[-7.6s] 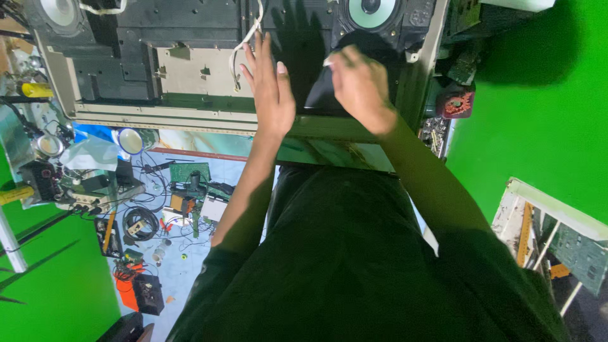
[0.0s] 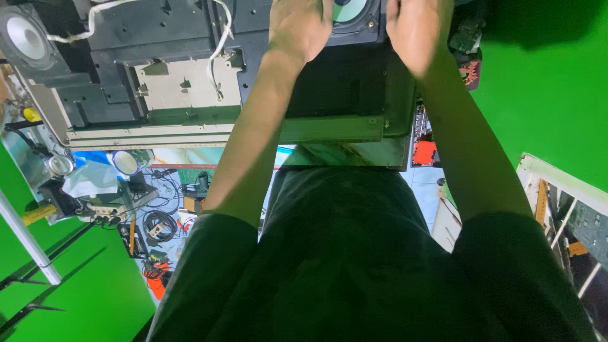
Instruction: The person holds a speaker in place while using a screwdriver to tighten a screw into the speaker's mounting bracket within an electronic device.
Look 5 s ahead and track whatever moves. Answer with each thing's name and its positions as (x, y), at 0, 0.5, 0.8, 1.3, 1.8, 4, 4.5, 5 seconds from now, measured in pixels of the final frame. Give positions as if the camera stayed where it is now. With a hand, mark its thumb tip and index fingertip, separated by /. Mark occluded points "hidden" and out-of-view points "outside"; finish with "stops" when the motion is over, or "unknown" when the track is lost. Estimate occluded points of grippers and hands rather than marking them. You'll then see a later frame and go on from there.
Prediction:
small white tissue wad: hidden (385, 4) (384, 22) (381, 53) (373, 61) hidden hidden hidden
left hand: outside/(322, 6) outside/(322, 6) outside/(321, 8) outside/(320, 3) outside outside outside (255, 26)/outside

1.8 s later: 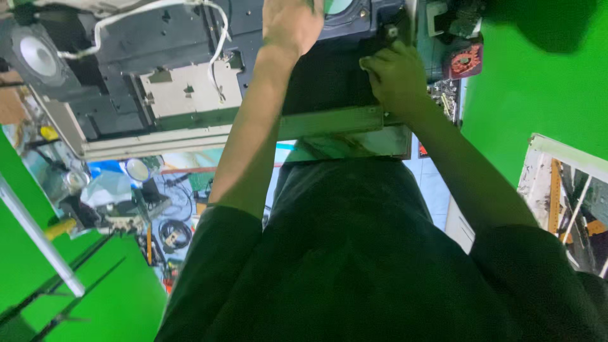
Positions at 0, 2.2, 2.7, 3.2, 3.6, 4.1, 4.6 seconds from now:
small white tissue wad: (365, 64) hidden hidden hidden hidden (353, 52) (354, 51)
left hand: (319, 2)/(307, 8) (318, 3)/outside outside (250, 41)/(238, 17) (247, 77)/(231, 52) (277, 86)/(271, 65) (267, 94)/(262, 64)

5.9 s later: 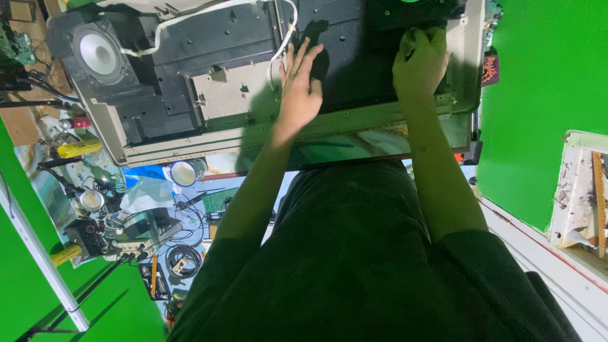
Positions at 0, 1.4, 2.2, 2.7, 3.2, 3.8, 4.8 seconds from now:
small white tissue wad: (409, 52) outside outside outside (446, 18) (441, 18) outside
left hand: (312, 84)/(320, 47) (341, 74)/(343, 40) (386, 72)/(378, 45) (393, 73)/(379, 48) (392, 72)/(380, 47) (393, 71)/(385, 47) (392, 74)/(389, 48)
right hand: (403, 47)/(411, 34) outside outside outside (450, 23)/(447, 13) (456, 18)/(451, 11) outside

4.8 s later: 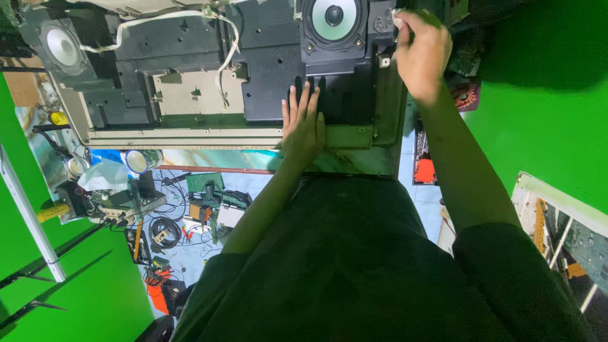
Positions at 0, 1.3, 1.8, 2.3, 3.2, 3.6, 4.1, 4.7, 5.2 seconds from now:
left hand: (319, 116)/(315, 91) (320, 117)/(318, 89) (325, 119)/(321, 89) (327, 116)/(319, 87) (234, 74)/(212, 46) (211, 84)/(190, 54) (203, 100)/(193, 74) (204, 109)/(200, 82) (196, 112)/(191, 85)

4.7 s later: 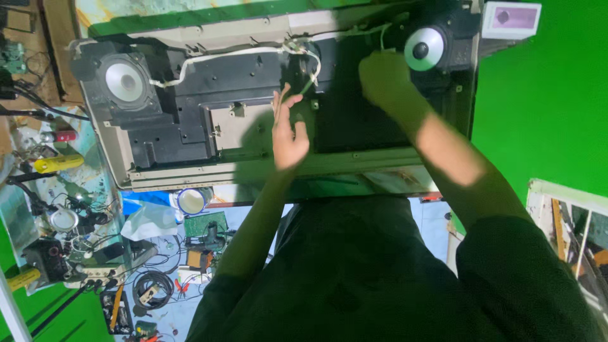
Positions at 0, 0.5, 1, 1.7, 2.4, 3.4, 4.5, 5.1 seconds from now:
small white tissue wad: hidden hidden hidden hidden (441, 80) (440, 63) hidden hidden
left hand: (296, 124)/(299, 98) (291, 128)/(294, 100) (292, 132)/(292, 106) (308, 115)/(305, 92) (380, 100)/(378, 83) (389, 102)/(385, 87) (404, 63)/(391, 40) (378, 29)/(361, 10)
right hand: (369, 79)/(374, 76) (360, 69)/(363, 61) (357, 112)/(357, 110) (426, 104)/(427, 109) (443, 79)/(444, 76) (441, 60)/(440, 57) (438, 63)/(442, 48) (437, 42)/(435, 35)

